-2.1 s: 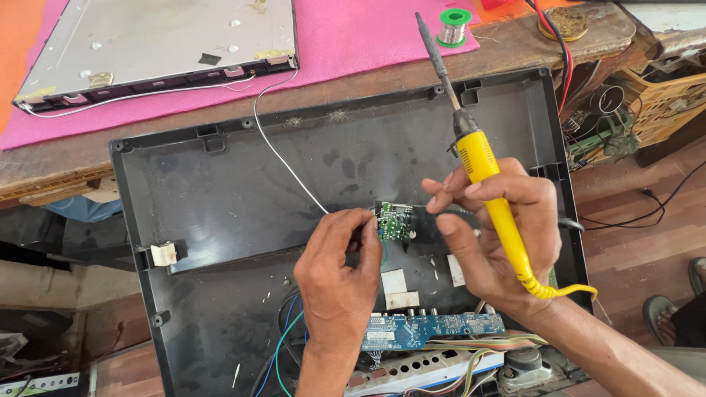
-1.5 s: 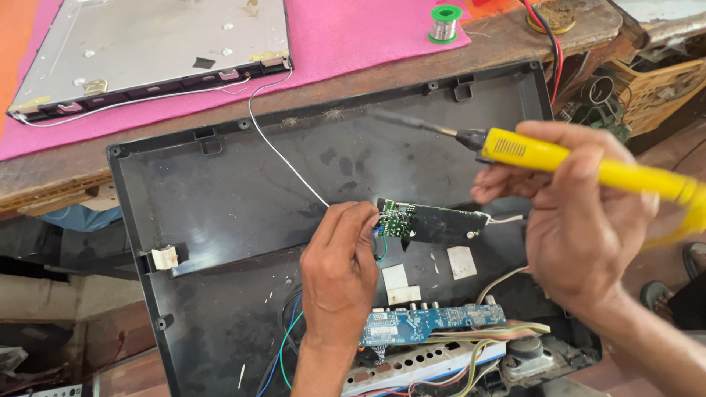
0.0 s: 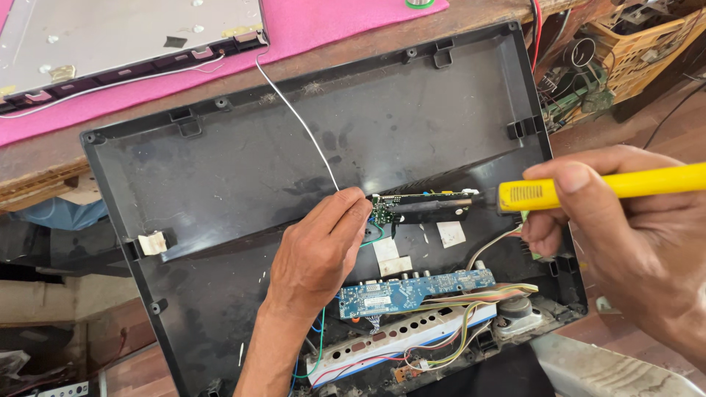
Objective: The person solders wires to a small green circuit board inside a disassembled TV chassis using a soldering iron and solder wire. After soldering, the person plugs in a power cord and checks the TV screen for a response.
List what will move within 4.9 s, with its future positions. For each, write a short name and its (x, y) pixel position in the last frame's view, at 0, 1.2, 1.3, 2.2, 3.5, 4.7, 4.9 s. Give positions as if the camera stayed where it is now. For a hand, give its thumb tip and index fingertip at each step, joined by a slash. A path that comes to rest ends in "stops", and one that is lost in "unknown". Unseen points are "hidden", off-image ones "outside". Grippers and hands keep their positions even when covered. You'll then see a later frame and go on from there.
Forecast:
yellow soldering iron: (541, 195) (536, 149) (536, 146) (508, 176) (499, 178) (512, 172) (513, 169)
right hand: (566, 168)/(540, 174) (572, 113)/(541, 131) (561, 115)/(537, 124) (503, 177)/(498, 166) (489, 180)/(489, 169) (501, 174)/(498, 166) (506, 175)/(501, 167)

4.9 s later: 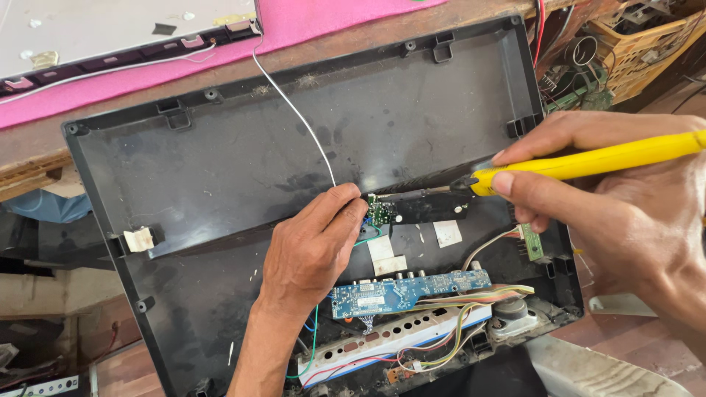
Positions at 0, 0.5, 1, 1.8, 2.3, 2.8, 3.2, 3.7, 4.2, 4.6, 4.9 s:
yellow soldering iron: (515, 175) outside (647, 63) (611, 78) stops
black plastic TV chassis: (325, 221) (325, 221) (325, 221) (325, 221) (325, 221) (325, 221) (325, 221) (325, 221) (325, 221) (325, 221) (371, 244)
black power cord: hidden (546, 206) (546, 206) (546, 206) (609, 186) outside (630, 232) (586, 263) (541, 371) (645, 359) outside
small green circuit board with black cover: (417, 207) (404, 221) (431, 221) stops
left hand: (358, 221)/(360, 203) (344, 226)/(349, 216) (308, 248)/(308, 235) outside outside outside/(611, 260) outside outside (704, 200)/(696, 184) (684, 230)/(665, 174) (503, 381)/(499, 349)
right hand: (506, 179)/(500, 170) outside (644, 51)/(641, 57) (605, 172)/(593, 149) (616, 211)/(607, 214) (685, 140)/(635, 160) outside (540, 252)/(528, 222) (573, 229)/(564, 216) (612, 192)/(603, 189) (637, 134)/(622, 138)

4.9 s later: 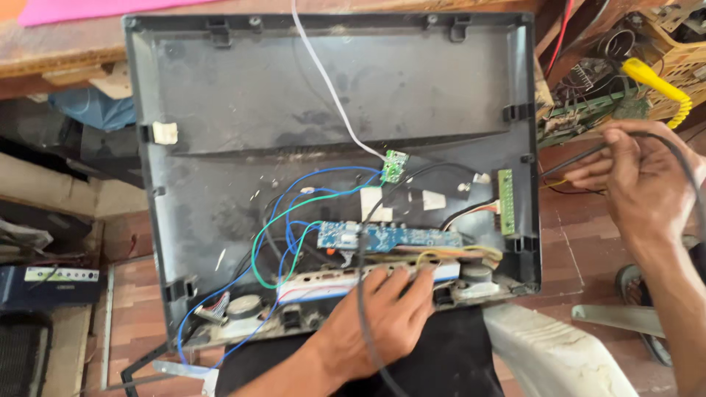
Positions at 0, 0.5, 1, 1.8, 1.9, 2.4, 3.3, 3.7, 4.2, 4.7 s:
black plastic TV chassis: (340, 176) (356, 172) (341, 191) (234, 206) (234, 206) (234, 206) (327, 185) (360, 193) (387, 182) (392, 179)
black power cord: (370, 331) (358, 299) (287, 295) outside (31, 346) (138, 254) (201, 218) (212, 224) (193, 212) (218, 189)
left hand: (427, 314)/(431, 288) (399, 318)/(410, 284) (338, 306)/(347, 262) (183, 262)/(166, 245) (86, 224)/(78, 211) (124, 179)/(188, 174) (173, 125)/(176, 126) (190, 110)/(182, 109) (184, 105)/(201, 107) (186, 84)/(194, 104)
right hand: (618, 127)/(607, 131) outside/(690, 61) unknown

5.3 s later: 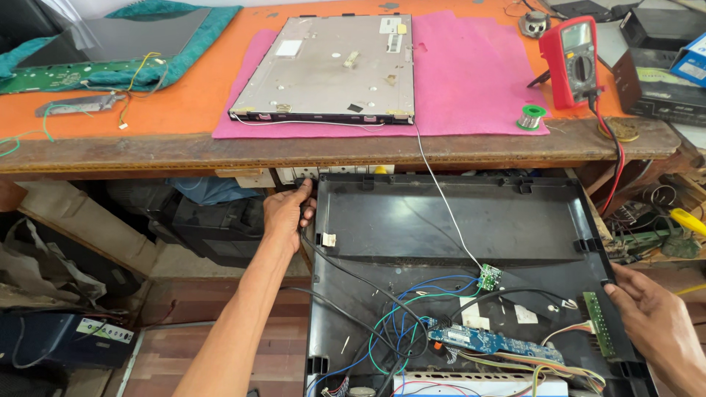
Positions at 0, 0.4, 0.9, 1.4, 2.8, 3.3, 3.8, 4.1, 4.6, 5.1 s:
black plastic TV chassis: (463, 287) (464, 286) (464, 284) (438, 286) (448, 289) stops
black power cord: (342, 270) (340, 270) (347, 266) (349, 264) (365, 303) stops
left hand: (308, 181)/(310, 197) (307, 182)/(311, 196) (309, 180)/(311, 195) (304, 172)/(302, 183) (274, 184)/(286, 210) (275, 166)/(279, 193) (271, 165)/(280, 192) (275, 163)/(280, 190) (277, 164)/(282, 191) (252, 171)/(255, 196)
right hand: (609, 288)/(605, 270) (608, 284)/(608, 262) (608, 284)/(607, 263) (600, 283)/(607, 259) (520, 383)/(511, 358) (622, 316)/(610, 308) (632, 315)/(578, 296) (647, 300)/(593, 287) (665, 293)/(606, 285) (666, 312)/(614, 309)

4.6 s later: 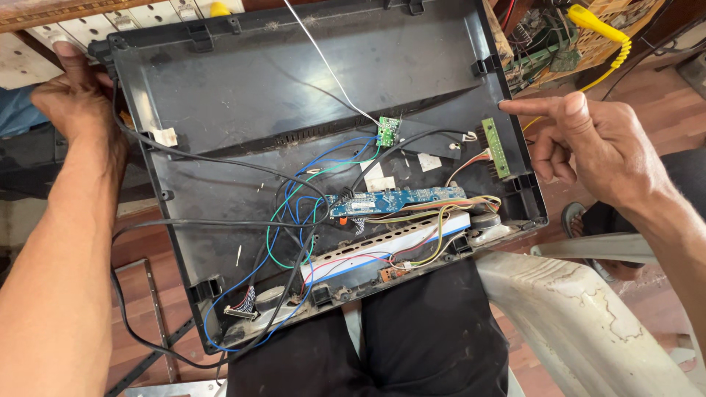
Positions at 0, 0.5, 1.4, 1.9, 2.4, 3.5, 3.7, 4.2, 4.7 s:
black power cord: (210, 223) (210, 223) (210, 223) (186, 238) (186, 186) (190, 183) (186, 184) (192, 188) (189, 175)
long blue circuit board: (395, 201) (395, 201) (395, 206) (394, 205) (392, 204) (379, 207) (384, 202) stops
left hand: (63, 38)/(105, 84) (20, 57)/(57, 100) (360, 367)/outside (306, 271)/(289, 275) (227, 202)/(213, 203) (232, 199)/(221, 198) (232, 207)/(221, 202) (211, 201)/(203, 198) (211, 200)/(203, 197)
right hand: (570, 100)/(511, 111) (572, 121)/(519, 134) (460, 181)/(466, 182) (415, 206)/(411, 177) (418, 218)/(407, 168) (409, 215)/(385, 167) (420, 192)/(411, 133) (436, 162)/(434, 139) (456, 136)/(452, 124)

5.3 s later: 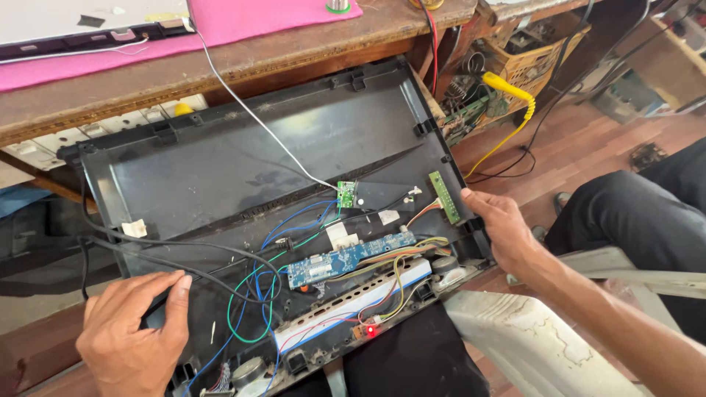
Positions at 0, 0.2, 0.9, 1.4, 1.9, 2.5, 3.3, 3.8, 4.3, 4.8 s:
black plastic TV chassis: (289, 224) (296, 218) (293, 219) (301, 213) (310, 215) (296, 221) (294, 223) (296, 221) (297, 216) (297, 214)
right hand: (466, 194)/(449, 204) (468, 202)/(455, 206) (462, 220)/(458, 222) (461, 215)/(462, 214) (461, 215)/(455, 212) (459, 218)/(450, 212) (441, 178)/(434, 182) (440, 178)/(433, 177) (441, 176)/(435, 174) (445, 169)/(437, 171)

